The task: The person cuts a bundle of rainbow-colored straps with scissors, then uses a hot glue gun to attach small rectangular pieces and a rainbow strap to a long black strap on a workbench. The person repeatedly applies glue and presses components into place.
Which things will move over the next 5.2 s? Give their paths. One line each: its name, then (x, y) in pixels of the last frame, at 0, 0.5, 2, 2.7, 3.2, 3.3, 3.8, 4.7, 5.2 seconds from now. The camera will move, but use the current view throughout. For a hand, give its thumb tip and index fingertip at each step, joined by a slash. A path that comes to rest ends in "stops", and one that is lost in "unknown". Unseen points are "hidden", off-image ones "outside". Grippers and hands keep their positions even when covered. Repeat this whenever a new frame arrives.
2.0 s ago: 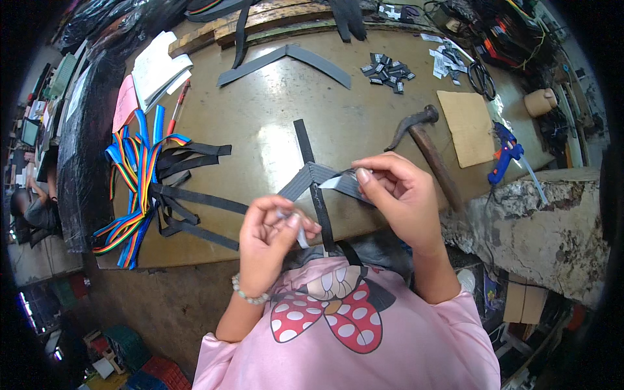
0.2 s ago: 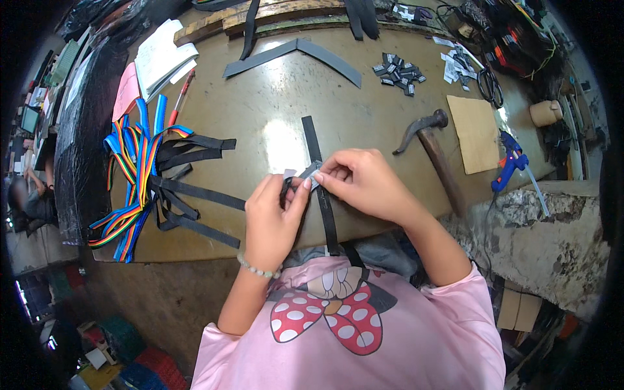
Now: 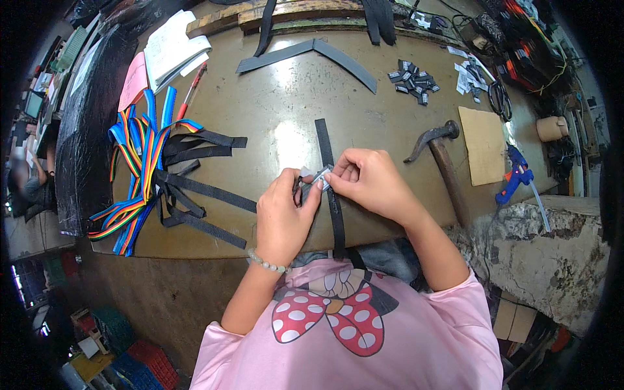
gray and black Y-shaped strap assembly: (328, 172) (330, 175) (329, 177) (328, 176) (186, 37) (151, 21) (162, 40) stops
wooden-handled hammer: (444, 163) (444, 163) (372, 189) (438, 166) (455, 164) (455, 164) (451, 158) (449, 167) (449, 167)
long black strap: (266, 21) (266, 21) (266, 21) (266, 21) (266, 21) (266, 21) (276, 2) (299, 149) (297, 150)
white printed label: (324, 177) (329, 176) (319, 180) (315, 179) (172, 49) (144, 28) hidden hidden hidden
white printed label: (305, 173) hidden (287, 175) hidden hidden hidden hidden (304, 245) (300, 252)
left hand: (317, 185)/(301, 184) (319, 186)/(313, 178) (290, 176)/(292, 162) (319, 194)/(307, 178) (163, 67)/(167, 56) (140, 36)/(137, 32) (278, 43)/(266, 48) (316, 243)/(316, 225) (311, 254)/(311, 233)
right hand: (330, 179)/(338, 178) (344, 218)/(354, 196) (360, 207)/(373, 199) (433, 172)/(441, 169) (448, 167)/(462, 166) (448, 167)/(461, 166) (433, 158)/(451, 141) (290, 75)/(299, 72) (506, 178)/(512, 194)

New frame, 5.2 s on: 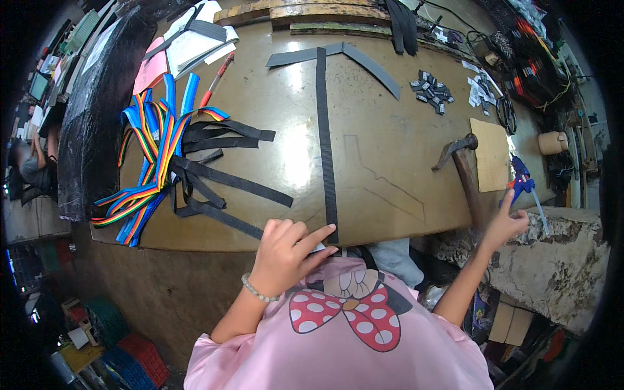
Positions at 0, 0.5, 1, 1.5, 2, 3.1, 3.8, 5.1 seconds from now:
blue hot glue gun: (522, 179) (437, 145) (385, 160) (456, 135) (518, 172) (518, 172) (518, 172) (384, 149)
gray V-shaped strap: (343, 48) (343, 48) (343, 48) (343, 48) (343, 48) (333, 162) stops
white printed label: (319, 248) (319, 251) (320, 253) (317, 252) (316, 253) (318, 253) (312, 208) (319, 193)
left hand: (328, 250)/(331, 229) (329, 251)/(334, 232) (331, 251)/(332, 233) (329, 250)/(332, 233) (329, 252)/(331, 233) (330, 251)/(334, 233) (317, 209)/(323, 189) (321, 191)/(323, 165)
right hand: (509, 187)/(514, 203) (438, 161)/(453, 133) (378, 180)/(390, 146) (453, 154)/(465, 139) (465, 133)/(461, 138) (345, 169)/(347, 155) (342, 179)/(340, 159) (377, 160)/(390, 135)

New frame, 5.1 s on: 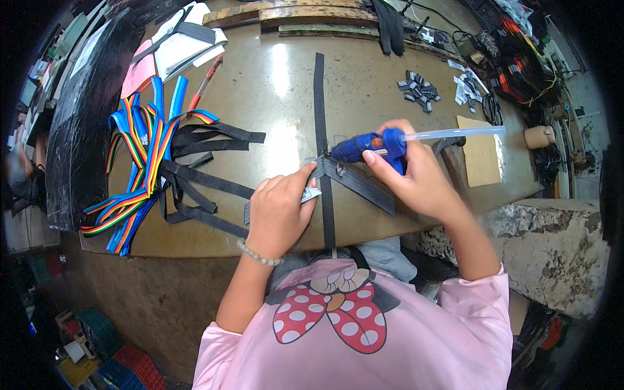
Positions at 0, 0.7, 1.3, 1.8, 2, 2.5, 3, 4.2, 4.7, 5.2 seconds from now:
blue hot glue gun: (376, 147) (512, 159) (509, 171) stops
long black strap: (323, 154) (323, 154) (323, 154) (323, 154) (323, 154) (323, 154) (326, 169) (330, 137) (330, 142) (331, 137)
gray V-shaped strap: (324, 166) (322, 166) (334, 172) (334, 172) (334, 172) (327, 175) (330, 183) (333, 171) (330, 186) (328, 188)
white printed label: (310, 194) (307, 194) (304, 208) (318, 217) (309, 215) (302, 205) (296, 197) (320, 196) (308, 198) (308, 199)
small black and gray tag: hidden hidden (411, 93) (375, 192) (372, 193) (336, 175) (337, 182) hidden (330, 189) (333, 185)
left hand: (312, 192)/(313, 166) (310, 192)/(310, 164) (314, 200)/(311, 188) (348, 208)/(341, 202) (342, 209)/(336, 206) (312, 177)/(300, 180) (317, 189)/(312, 178) (332, 192)/(326, 174) (314, 197)/(318, 176) (315, 198)/(318, 178)
right hand: (369, 159)/(380, 134) (507, 151)/(503, 159) (406, 101)/(409, 97) (362, 203)/(356, 193) (357, 210)/(352, 197) (392, 154)/(392, 139) (341, 261)/(326, 240) (344, 160)/(346, 150) (352, 216)/(334, 190) (348, 216)/(331, 187)

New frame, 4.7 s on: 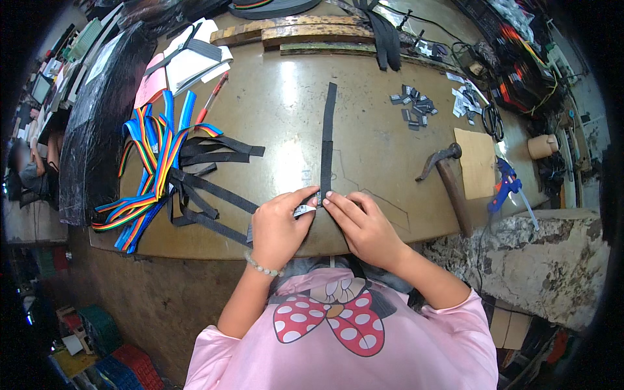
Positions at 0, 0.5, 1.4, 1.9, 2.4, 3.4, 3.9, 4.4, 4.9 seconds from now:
wooden-handled hammer: (449, 182) (449, 182) (378, 211) (444, 175) (449, 174) stops
blue hot glue gun: (508, 179) (508, 179) (508, 179) (508, 179) (508, 179) (508, 179) (508, 179) (508, 179) (448, 173)
long black strap: (327, 156) (327, 151) (329, 140) (329, 140) (377, 158) (340, 204) (346, 218) (344, 207) (354, 204)
gray V-shaped strap: (325, 198) (323, 199) (327, 190) (334, 181) (351, 192) (343, 190) (346, 191) (339, 187) (348, 190)
white printed label: (304, 209) (305, 210) (301, 208) (318, 200) (328, 212) (325, 202) (326, 201) (324, 199) (327, 214)
small black and gray tag: (319, 199) (321, 195) (326, 188) (326, 188) hidden hidden hidden hidden hidden
left hand: (310, 207)/(314, 188) (312, 209)/(314, 190) (304, 209)/(304, 187) (319, 206)/(314, 189) (339, 212)/(332, 197) (326, 201)/(324, 185) (323, 203)/(337, 182) (321, 199)/(327, 181) (328, 214)/(331, 197)
right hand: (347, 227)/(329, 202) (342, 227)/(326, 199) (354, 226)/(366, 219) (433, 177)/(444, 163) (356, 187)/(354, 190) (349, 197)/(345, 175) (350, 216)/(347, 206) (448, 216)/(453, 220) (450, 186)/(454, 169)

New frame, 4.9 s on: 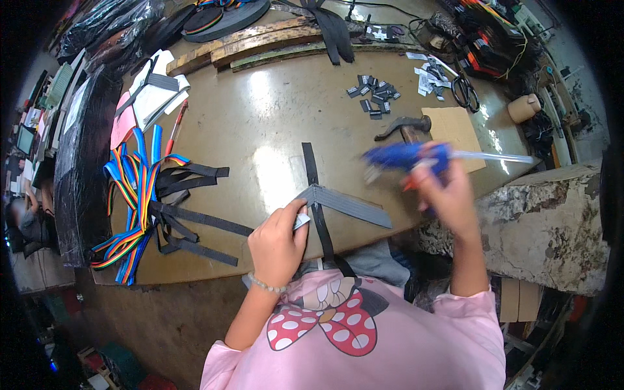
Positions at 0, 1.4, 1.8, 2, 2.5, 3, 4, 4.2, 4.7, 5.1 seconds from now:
blue hot glue gun: (414, 158) (485, 148) stops
long black strap: (318, 210) (318, 210) (318, 210) (318, 210) (318, 210) (318, 210) (318, 210) (318, 210) (323, 213) (316, 190)
white printed label: (301, 220) (319, 235) (309, 214) (312, 215) (322, 222) (328, 226) (317, 196) (316, 197) (321, 193) (327, 198)
left hand: (302, 220)/(302, 203) (318, 224)/(309, 188) (303, 223)/(305, 213) (306, 220)/(307, 207) (308, 221)/(315, 215) (318, 228)/(317, 222) (306, 193)/(293, 190) (305, 212)/(297, 199) (304, 203)/(296, 197) (305, 203)/(298, 196)
right hand: (421, 170)/(425, 151) (363, 222)/(367, 196) (326, 219)/(326, 207) (325, 226)/(321, 210) (337, 231)/(331, 217) (337, 231)/(327, 219) (323, 198)/(334, 201) (323, 199)/(335, 202) (325, 199)/(335, 201) (317, 167)/(311, 159)

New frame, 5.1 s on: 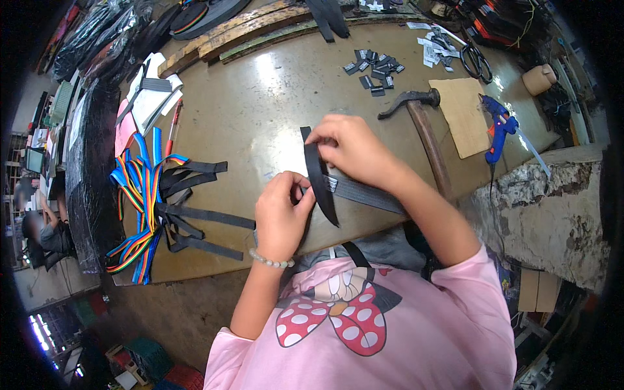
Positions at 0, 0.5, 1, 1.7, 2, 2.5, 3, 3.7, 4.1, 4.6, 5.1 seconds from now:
wooden-handled hammer: (425, 135) (424, 125) (366, 187) (445, 138) (439, 133) (439, 135) (442, 137) (443, 146) stops
long black strap: (317, 177) (302, 127) (296, 128) (296, 128) (319, 137) (131, 47) (141, 69) stops
gray V-shaped strap: (318, 182) (317, 182) (307, 185) (315, 183) (320, 196) (127, 66) (136, 90) stops
white printed label: (331, 183) (331, 183) (331, 183) (331, 183) (331, 201) hidden hidden hidden hidden hidden hidden
left hand: (309, 191)/(301, 184) (316, 195)/(319, 169) (273, 187)/(268, 151) (308, 192)/(304, 180) (309, 193)/(303, 181) (107, 71)/(106, 65) (158, 240)/(146, 227) outside unknown
right hand: (318, 153)/(311, 145) (417, 129)/(432, 118) (349, 200)/(355, 179) (442, 140)/(452, 128) (436, 136)/(446, 124) (436, 137)/(446, 125) (437, 134)/(447, 123) (523, 339)/(514, 334) outside (339, 257)/(320, 237) outside

